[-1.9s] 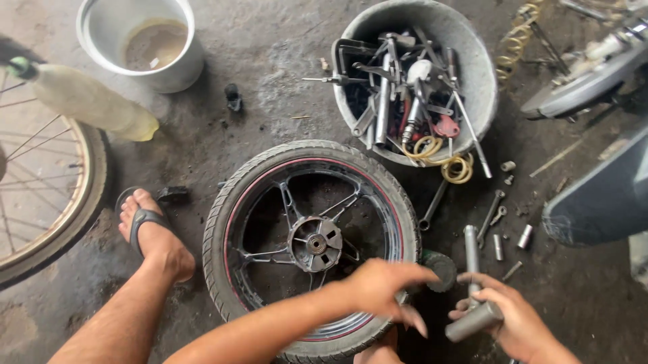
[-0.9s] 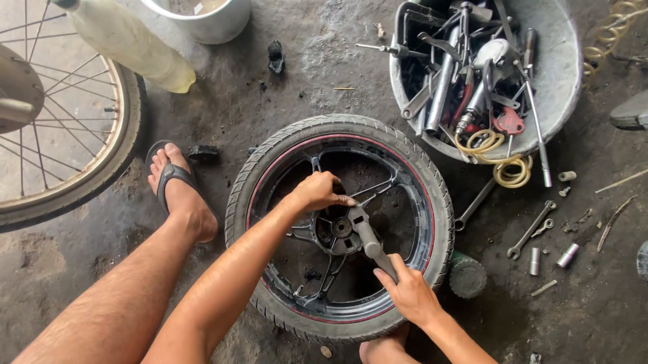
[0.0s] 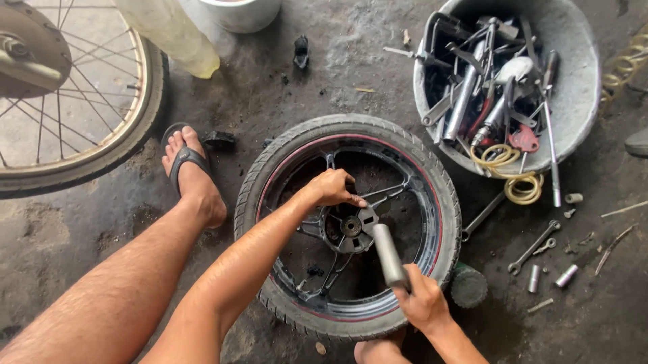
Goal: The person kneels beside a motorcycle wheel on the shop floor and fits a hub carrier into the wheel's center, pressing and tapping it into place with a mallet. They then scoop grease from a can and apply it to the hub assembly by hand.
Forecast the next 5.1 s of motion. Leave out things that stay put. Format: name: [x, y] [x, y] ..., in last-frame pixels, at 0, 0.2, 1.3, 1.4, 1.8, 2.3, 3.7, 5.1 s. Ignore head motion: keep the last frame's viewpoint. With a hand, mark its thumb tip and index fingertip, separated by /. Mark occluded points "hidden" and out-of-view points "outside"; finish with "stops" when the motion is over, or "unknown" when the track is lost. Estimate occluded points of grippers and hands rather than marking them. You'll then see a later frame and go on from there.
metal mallet: [391, 260] [377, 251] [378, 226] [392, 229] [477, 236] [485, 223] stops
black rubber hub damper: hidden hidden hidden hidden [339, 188] [349, 195] [347, 205] [348, 207]
left hand: [363, 208]/[350, 182] [361, 208]/[349, 182] [358, 178]/[351, 185] [360, 179]/[351, 187] [342, 176]/[354, 187] [350, 196]/[360, 182] [341, 212]/[337, 201] [342, 209]/[340, 196]
right hand: [387, 277]/[400, 268] [381, 274]/[393, 269] [380, 248]/[389, 245] [392, 250]/[400, 243] [471, 250]/[482, 254] [481, 244]/[497, 241] [360, 207]/[361, 197] [356, 202]/[365, 186]

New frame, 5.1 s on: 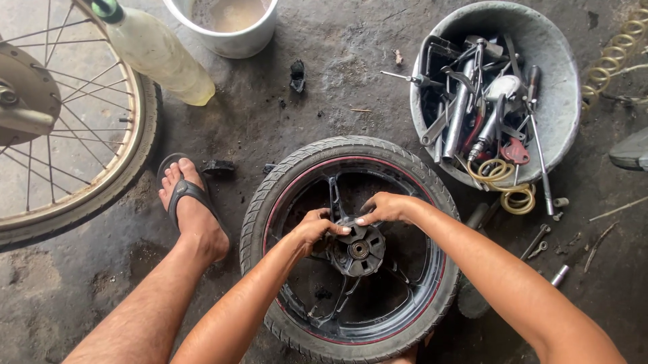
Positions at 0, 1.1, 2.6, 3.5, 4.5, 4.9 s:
left hand: [346, 234]/[342, 218] [349, 229]/[341, 219] [348, 227]/[340, 222] [343, 247]/[338, 218] [346, 244]/[336, 216] [362, 245]/[321, 215]
right hand: [358, 224]/[364, 206] [354, 231]/[366, 224] [358, 221]/[369, 225] [363, 240]/[362, 218] stops

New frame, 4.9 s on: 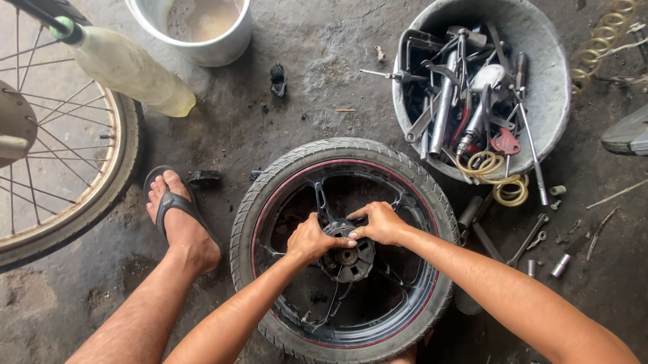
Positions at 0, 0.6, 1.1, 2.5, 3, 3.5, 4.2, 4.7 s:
black rubber hub damper: hidden hidden hidden hidden [343, 216] [363, 252] [360, 265] [350, 261]
left hand: [353, 247]/[312, 218] [353, 243]/[315, 219] [349, 228]/[335, 220] [348, 238]/[310, 214] [315, 176]/[342, 187] [348, 260]/[359, 238] [337, 275]/[355, 250] [338, 280]/[357, 252]
right hand: [353, 239]/[351, 217] [352, 235]/[349, 219] [355, 233]/[349, 220] [354, 231]/[358, 218] [346, 230]/[349, 215] [372, 268]/[384, 247] [352, 290]/[361, 289] [349, 279]/[366, 252]

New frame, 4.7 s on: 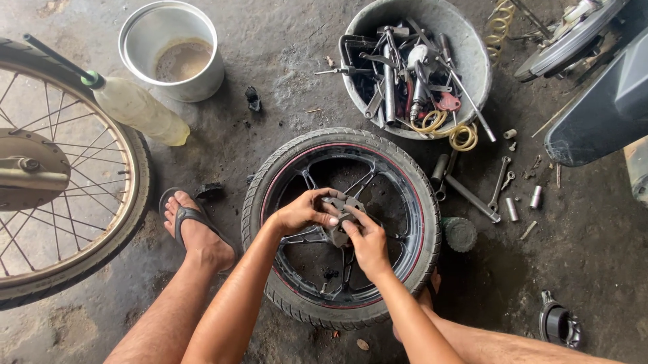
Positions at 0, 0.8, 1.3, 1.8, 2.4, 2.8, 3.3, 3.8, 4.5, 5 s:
black rubber hub damper: [341, 211] [328, 226] stops
left hand: [334, 225]/[345, 204] [325, 227]/[310, 206] [324, 223]/[312, 218] [322, 227]/[316, 220] [322, 229]/[315, 218] [320, 228]/[315, 219] [323, 229]/[315, 219] [324, 230]/[316, 219] [323, 227]/[318, 221] [325, 224]/[317, 225]
right hand: [344, 226]/[353, 203] [333, 232]/[339, 239] [335, 228]/[339, 235] [335, 234]/[338, 242] [336, 230]/[341, 238] [331, 232]/[336, 240] [337, 226]/[339, 235] [323, 235]/[341, 231] [325, 229]/[340, 222] [323, 231]/[342, 222]

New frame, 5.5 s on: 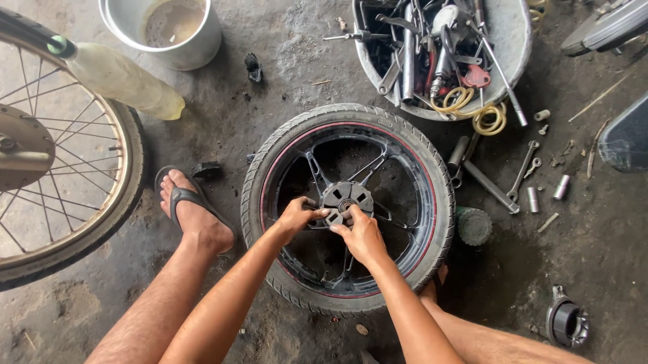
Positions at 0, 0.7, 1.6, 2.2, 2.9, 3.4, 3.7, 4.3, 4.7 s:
left hand: [327, 212]/[317, 209] [332, 229]/[315, 207] [331, 229]/[317, 204] [332, 227]/[317, 205] [332, 226]/[315, 210] [332, 224]/[312, 213] [331, 226]/[314, 216] stops
right hand: [332, 225]/[347, 216] [334, 225]/[342, 223] [342, 220]/[354, 223] [340, 234]/[381, 191] [335, 231]/[382, 197] [335, 229]/[381, 203] [337, 230]/[383, 203] [343, 227]/[385, 199] [338, 232]/[381, 198]

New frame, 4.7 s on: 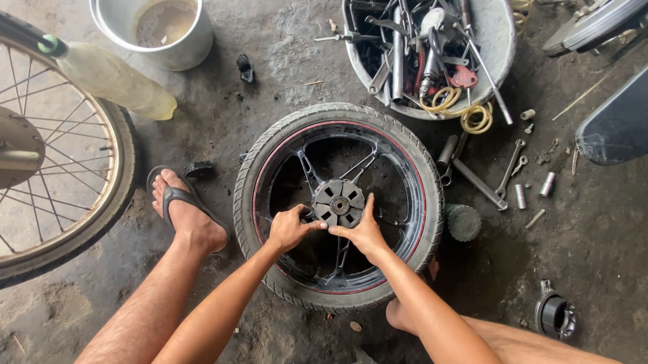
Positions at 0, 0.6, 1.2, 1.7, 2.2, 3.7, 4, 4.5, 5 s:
metal mallet: [470, 176] [470, 176] [470, 176] [452, 152] [457, 166] [463, 177] stops
left hand: [325, 229]/[306, 213] [327, 229]/[307, 216] [326, 229]/[306, 214] [324, 227]/[306, 213] [323, 227]/[308, 210] [324, 229]/[307, 211] [326, 234]/[304, 214] [333, 235]/[305, 217] [341, 235]/[306, 218]
right hand: [329, 231]/[371, 197] [330, 229]/[372, 197] [336, 230]/[378, 196] [441, 163]/[449, 159] [459, 181]/[469, 167] [330, 231]/[339, 235] [333, 231]/[361, 208] [335, 224]/[355, 193] [338, 223]/[363, 187]

